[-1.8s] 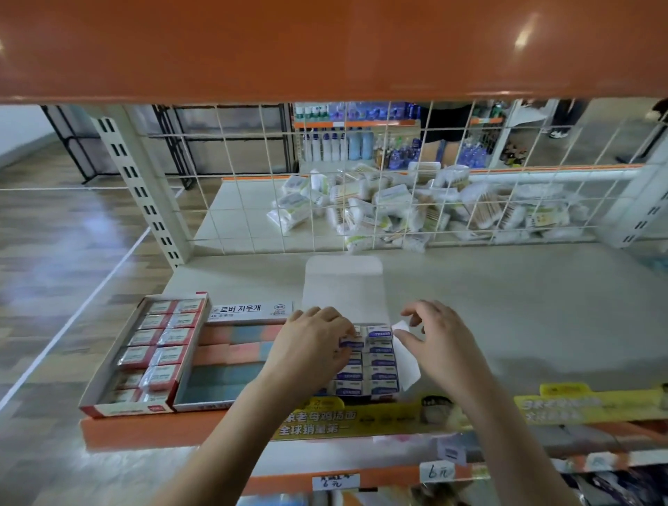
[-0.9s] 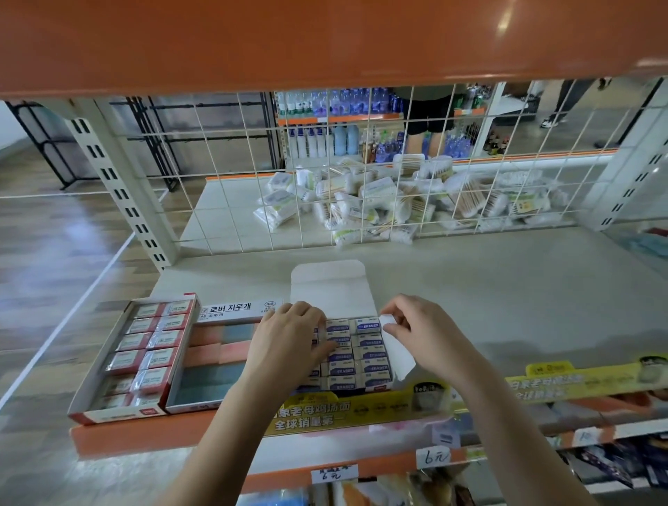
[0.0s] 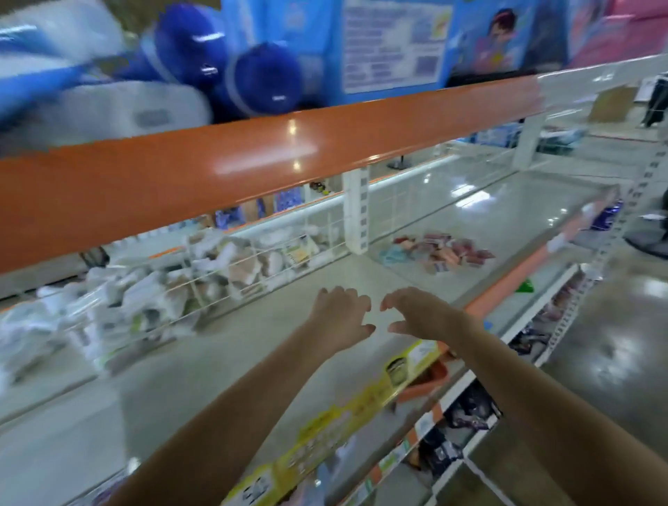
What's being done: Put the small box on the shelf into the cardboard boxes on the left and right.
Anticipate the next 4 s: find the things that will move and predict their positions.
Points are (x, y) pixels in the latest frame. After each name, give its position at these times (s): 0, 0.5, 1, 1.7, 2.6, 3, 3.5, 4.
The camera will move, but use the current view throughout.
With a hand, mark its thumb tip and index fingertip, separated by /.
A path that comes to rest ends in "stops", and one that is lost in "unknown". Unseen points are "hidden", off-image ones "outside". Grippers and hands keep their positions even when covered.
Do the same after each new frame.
blue and white sleeved eraser: hidden (444, 267) (444, 267) (417, 270) (107, 477) hidden hidden hidden
red and white sleeved eraser: hidden hidden (473, 262) (446, 262) (168, 416) (120, 451) (118, 449) outside
left hand: (375, 322)/(368, 300) (429, 273)/(432, 265) (433, 265)/(444, 255) (412, 270)/(407, 266) (98, 501)/(94, 485) outside/(97, 491) (107, 498)/(107, 474) outside
right hand: (385, 321)/(377, 300) (484, 276)/(478, 259) (478, 262)/(481, 250) (455, 256)/(457, 272) (178, 402)/(170, 408) (123, 443)/(114, 450) (123, 443)/(111, 447) outside

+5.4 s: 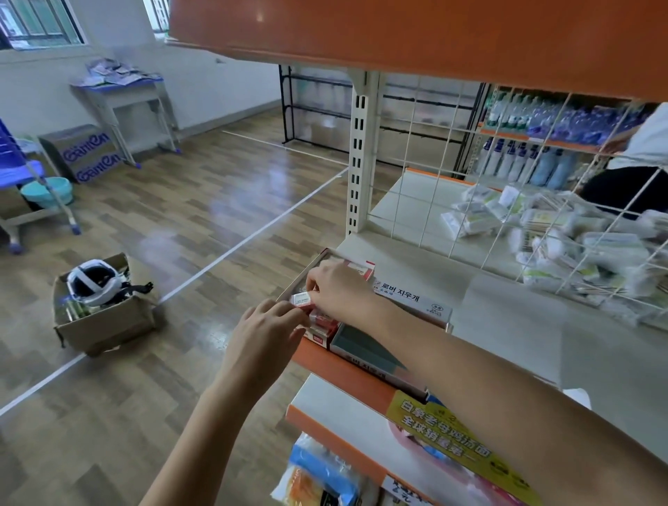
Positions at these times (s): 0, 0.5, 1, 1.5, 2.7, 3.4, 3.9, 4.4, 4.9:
left hand: (303, 340)/(308, 329) (299, 346)/(310, 324) (299, 345)/(307, 328) (299, 345)/(308, 329) outside outside outside outside outside
right hand: (310, 284)/(309, 282) (295, 300)/(299, 283) (295, 307)/(304, 293) (296, 303)/(308, 291) outside outside outside outside outside

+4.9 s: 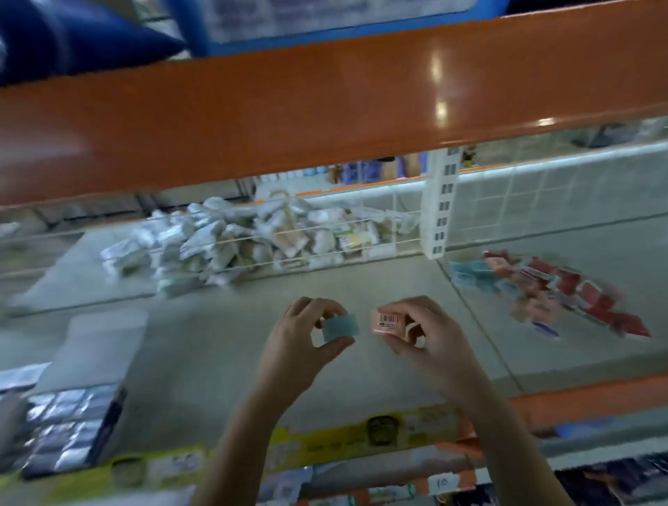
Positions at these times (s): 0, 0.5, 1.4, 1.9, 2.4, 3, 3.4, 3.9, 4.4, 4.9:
teal eraser: (339, 328) (132, 378) outside outside outside outside outside outside outside hidden
pink eraser: (388, 322) (168, 364) outside outside outside hidden hidden hidden hidden hidden
left hand: (349, 339)/(343, 315) (147, 392)/(144, 363) outside outside outside outside outside outside outside (210, 307)/(220, 286)
right hand: (384, 338)/(380, 313) (157, 367)/(171, 366) outside outside outside outside/(5, 354) (32, 366)/(27, 379) (38, 366)/(30, 381) (8, 352)/(19, 342) (252, 325)/(262, 294)

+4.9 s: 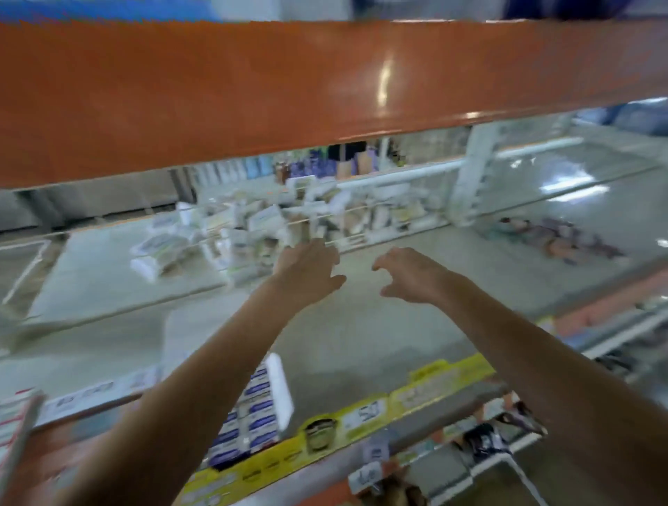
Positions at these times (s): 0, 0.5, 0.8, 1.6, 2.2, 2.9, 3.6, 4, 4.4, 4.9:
teal eraser: hidden hidden (507, 228) (506, 240) (456, 259) (213, 349) (93, 466) (119, 457) (121, 464) hidden
blue and white sleeved eraser: hidden hidden (570, 262) (554, 263) (482, 259) (274, 333) (118, 424) (148, 415) (148, 413) (190, 365)
left hand: (346, 271)/(338, 255) (507, 266)/(496, 248) (507, 245)/(499, 230) (503, 238)/(500, 237) (446, 261)/(452, 256) (215, 357)/(209, 342) (107, 449)/(104, 441) (134, 440)/(137, 428) (135, 460)/(140, 423) (128, 446)/(131, 423)
right hand: (378, 286)/(370, 260) (556, 279)/(548, 259) (572, 265)/(565, 254) (559, 263)/(556, 255) (482, 267)/(479, 254) (279, 340)/(269, 324) (121, 430)/(104, 414) (143, 421)/(128, 403) (142, 419)/(129, 402) (195, 371)/(179, 357)

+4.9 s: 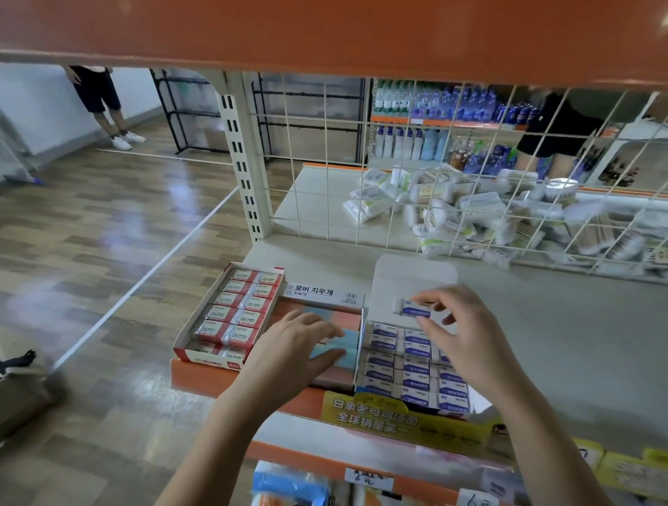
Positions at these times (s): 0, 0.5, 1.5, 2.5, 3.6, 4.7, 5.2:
blue and white sleeved eraser: (413, 309) (410, 356) (381, 358) hidden hidden hidden hidden
teal eraser: hidden hidden hidden hidden outside (457, 309) (275, 312)
pink eraser: hidden hidden hidden outside outside (553, 313) (333, 302)
left hand: (348, 346)/(347, 330) (358, 337)/(348, 346) (353, 336)/(343, 345) outside outside (449, 323)/(458, 297) (271, 325)/(280, 300)
right hand: (413, 316)/(408, 298) (411, 358)/(402, 338) (375, 372)/(380, 361) outside outside (515, 304)/(512, 308) (335, 299)/(337, 298)

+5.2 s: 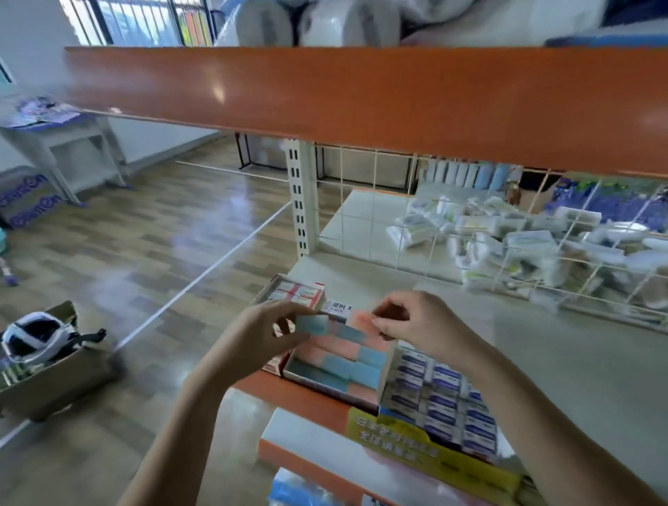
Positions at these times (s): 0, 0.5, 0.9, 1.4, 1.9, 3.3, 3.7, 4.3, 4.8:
teal eraser: (312, 324) (298, 323) (291, 327) (286, 335) (327, 363) hidden hidden hidden hidden
pink eraser: (364, 321) (303, 364) (295, 367) (292, 367) hidden hidden hidden hidden hidden
left hand: (307, 336)/(318, 314) (294, 332)/(303, 313) (285, 336)/(294, 315) (283, 344)/(291, 322) (331, 371)/(341, 351) (400, 316)/(397, 304) outside outside outside
right hand: (368, 320)/(370, 319) (309, 356)/(315, 355) (305, 358)/(305, 353) (307, 360)/(303, 357) (349, 348)/(343, 341) (428, 322)/(420, 296) outside outside outside

